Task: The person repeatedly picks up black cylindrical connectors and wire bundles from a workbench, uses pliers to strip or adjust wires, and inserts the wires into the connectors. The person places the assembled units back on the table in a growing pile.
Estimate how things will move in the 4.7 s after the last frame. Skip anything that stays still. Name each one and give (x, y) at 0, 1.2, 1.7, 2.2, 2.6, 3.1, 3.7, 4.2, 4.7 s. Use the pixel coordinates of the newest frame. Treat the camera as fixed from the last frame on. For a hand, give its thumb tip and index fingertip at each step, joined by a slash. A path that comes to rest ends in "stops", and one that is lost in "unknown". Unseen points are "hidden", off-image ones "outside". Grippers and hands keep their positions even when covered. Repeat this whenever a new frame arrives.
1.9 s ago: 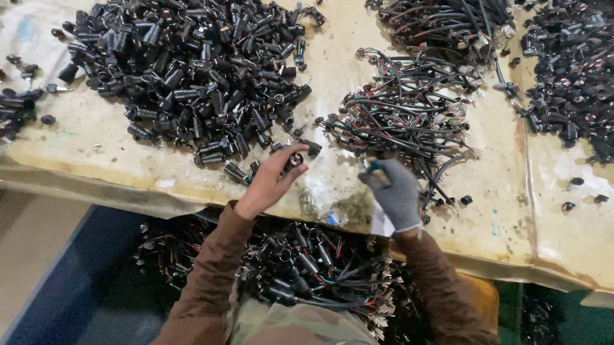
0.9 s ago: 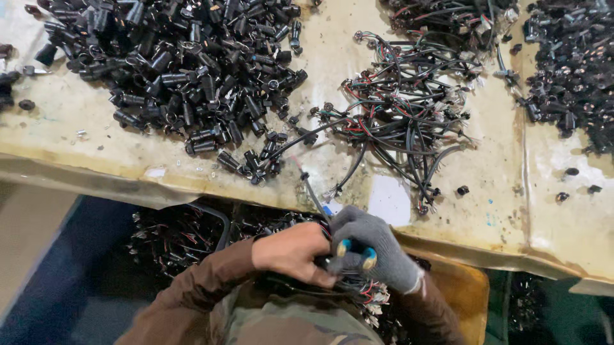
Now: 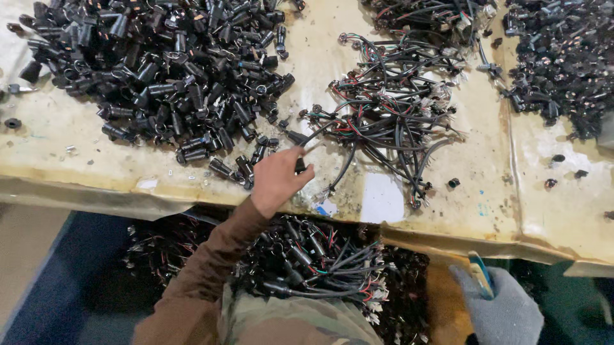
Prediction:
blue and yellow handled pliers: (481, 275) (532, 142) (348, 206) (372, 212) (374, 220) (351, 205) (354, 227) (415, 255) (437, 269)
black cylindrical connector: (299, 165) (286, 168) (289, 202) (322, 210) (322, 219) (312, 236) (327, 248) (342, 274) (342, 283)
black cable with colored wires: hidden hidden hidden hidden hidden hidden (318, 186) (352, 205) (354, 219)
left hand: (312, 166)/(301, 156) (293, 174)/(292, 153) (300, 217)/(308, 193) (334, 212)/(333, 198) (334, 216)/(333, 203) (319, 248)/(330, 227) (330, 257)/(318, 243) (348, 287)/(350, 263) (349, 296)/(352, 270)
right hand: (440, 277)/(453, 269) (520, 131)/(507, 136) (345, 210)/(356, 200) (346, 203)/(353, 198) (342, 208)/(348, 202) (348, 205)/(350, 193) (337, 241)/(337, 227) (424, 273)/(399, 254) (415, 293)/(393, 278)

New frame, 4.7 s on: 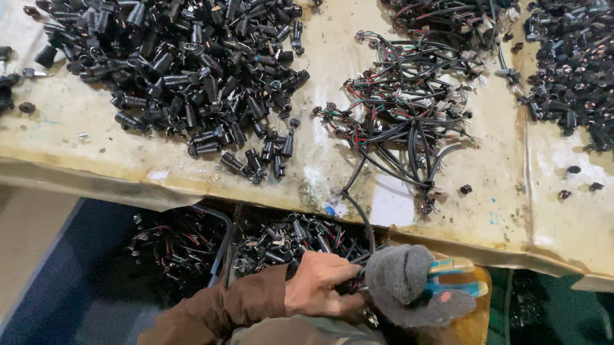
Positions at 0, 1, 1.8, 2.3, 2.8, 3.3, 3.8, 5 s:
blue and yellow handled pliers: (451, 279) (474, 140) (323, 180) (340, 177) (369, 224) (429, 224) (410, 237) (315, 190)
black cylindrical connector: (349, 285) (279, 283) (279, 283) hidden hidden hidden hidden hidden
black cable with colored wires: (365, 220) (333, 291) hidden hidden hidden hidden hidden hidden
black cylindrical connector: hidden (272, 139) (281, 137) (319, 199) (334, 229) (345, 257) (334, 253) (283, 286)
black cable with colored wires: hidden hidden (363, 136) (367, 138) (328, 183) (339, 197) (339, 194) hidden
left hand: (357, 298)/(361, 272) (305, 174)/(294, 153) (296, 136)/(283, 132) (335, 220)/(332, 204) (340, 247)/(336, 232) (355, 272)/(359, 249) (351, 260)/(351, 244) (304, 160)/(294, 136)
right hand: (427, 302)/(404, 285) (440, 128)/(450, 126) (329, 188)/(325, 171) (334, 188)/(346, 177) (340, 233)/(348, 219) (430, 231)/(401, 246) (389, 241)/(374, 249) (310, 201)/(317, 183)

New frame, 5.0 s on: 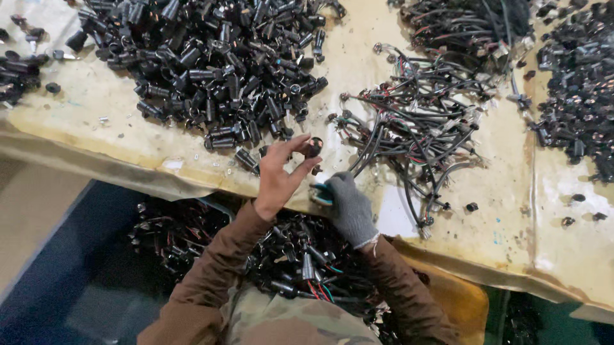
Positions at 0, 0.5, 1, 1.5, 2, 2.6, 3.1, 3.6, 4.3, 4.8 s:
blue and yellow handled pliers: (322, 195) (326, 201) (342, 209) (360, 245) (428, 254) (376, 158) (525, 98) (356, 187) (364, 196) (371, 240)
black cylindrical connector: (309, 149) (311, 190) (323, 206) (333, 245) (350, 272) hidden hidden hidden hidden hidden
black cable with colored wires: (369, 149) (366, 149) (377, 160) (331, 185) (340, 214) (354, 296) hidden hidden hidden hidden
black cylindrical connector: (285, 148) (285, 148) (285, 148) (285, 148) (285, 148) (285, 148) (285, 148) (304, 152) (336, 201) (341, 244)
black cable with colored wires: hidden hidden hidden hidden hidden hidden hidden (394, 161) (406, 158) (332, 197)
black cable with white plug: (369, 167) (369, 167) (369, 167) (369, 167) (369, 167) (358, 179) (472, 106) hidden hidden hidden
left hand: (315, 164)/(307, 140) (302, 179)/(314, 189) (336, 217)/(336, 205) (342, 260)/(340, 243) (352, 284)/(351, 261) (315, 296)/(337, 289) (313, 284)/(332, 253) (306, 163)/(302, 145) (347, 216)/(353, 200) (341, 264)/(340, 245)
right hand: (316, 205)/(325, 187) (322, 203)/(326, 187) (338, 213)/(345, 199) (352, 247)/(348, 236) (433, 269)/(408, 265) (354, 170)/(361, 166) (489, 88)/(502, 84) (346, 191)/(356, 183) (358, 202)/(365, 191) (347, 249)/(354, 232)

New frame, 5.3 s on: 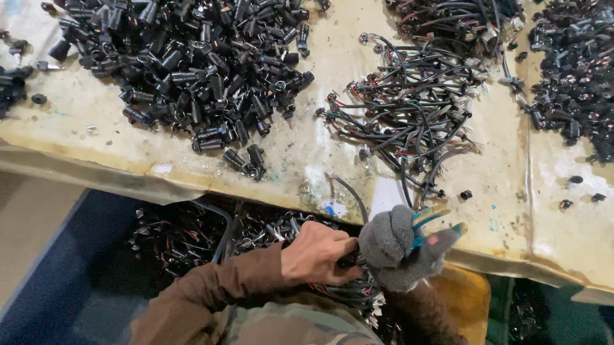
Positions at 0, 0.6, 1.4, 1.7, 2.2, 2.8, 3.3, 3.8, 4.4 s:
blue and yellow handled pliers: (432, 230) (392, 123) (429, 122) (346, 196) (347, 213) (365, 244) (441, 238) (409, 253) (367, 186)
black cable with colored wires: (353, 196) (344, 300) hidden hidden hidden hidden hidden hidden hidden
bunch of black cables: (398, 134) (380, 136) (372, 166) stops
black cylindrical connector: hidden hidden (315, 117) (297, 101) (331, 205) (327, 248) (338, 245) (338, 253) hidden
black cable with colored wires: hidden hidden hidden hidden (384, 169) (328, 175) (318, 202) (320, 200) hidden
left hand: (356, 275)/(344, 253) (289, 302)/(320, 292) (314, 127)/(314, 111) (301, 111)/(301, 91) (330, 209)/(349, 203) (334, 268)/(337, 249) (344, 257)/(336, 240) (343, 269)/(341, 248) (325, 232)/(344, 211)
right hand: (447, 240)/(409, 247) (364, 128)/(373, 132) (409, 110)/(407, 118) (348, 206)/(353, 187) (336, 218)/(352, 201) (345, 253)/(346, 239) (431, 252)/(407, 240) (394, 267)/(379, 257) (346, 188)/(352, 180)

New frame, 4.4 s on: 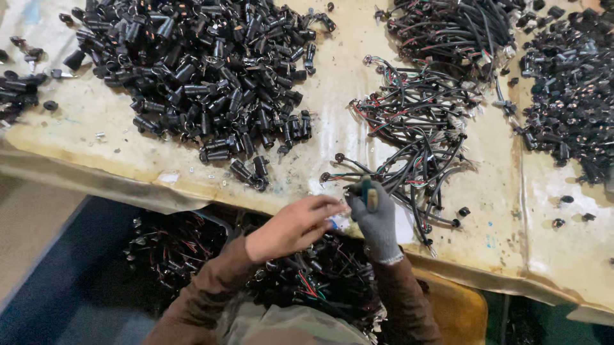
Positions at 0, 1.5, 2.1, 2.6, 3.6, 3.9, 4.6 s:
blue and yellow handled pliers: (368, 195) (338, 202) (378, 239) (379, 235) (436, 250) (431, 283) (335, 187)
black cylindrical connector: (306, 125) (310, 118) (330, 222) (334, 232) (345, 259) (344, 267) hidden
black cable with colored wires: hidden (380, 161) (365, 165) (345, 187) (350, 206) (353, 212) hidden
left hand: (329, 237)/(348, 217) (313, 133)/(304, 120) (334, 235)/(337, 221) (337, 251)/(335, 235) (350, 279)/(341, 258) (352, 281)/(352, 258) (305, 217)/(329, 207)
right hand: (349, 196)/(354, 188) (329, 209)/(336, 193) (355, 227)/(359, 218) (342, 236)/(352, 225) (432, 262)/(405, 258) (406, 294)/(392, 285) (324, 197)/(336, 176)

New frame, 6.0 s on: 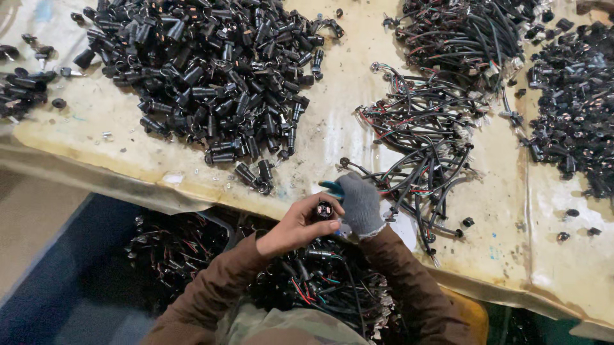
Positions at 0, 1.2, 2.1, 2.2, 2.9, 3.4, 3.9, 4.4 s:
blue and yellow handled pliers: (332, 190) (427, 258) (338, 168) (336, 191) (333, 199) (367, 256) (436, 266) (420, 250)
black cylindrical connector: (323, 211) (344, 296) hidden hidden hidden hidden hidden hidden
black cable with colored wires: (393, 170) (351, 239) hidden hidden hidden hidden hidden hidden
black cylindrical connector: hidden hidden hidden hidden (314, 182) (330, 249) (338, 269) (340, 278)
black cable with colored wires: hidden hidden hidden hidden (395, 177) (360, 184) (352, 222) (354, 224)
left hand: (334, 226)/(338, 214) (350, 312)/(347, 290) (304, 295)/(334, 278) (314, 220)/(323, 206) (313, 178)/(327, 167) (338, 260)/(340, 247) (343, 278)/(341, 258) (341, 297)/(339, 278)
right hand: (325, 196)/(336, 187) (441, 270)/(408, 277) (335, 167)/(340, 163) (331, 184)/(338, 179) (335, 206)/(339, 194) (355, 256)/(358, 245) (415, 277)/(398, 263) (415, 255)/(394, 262)

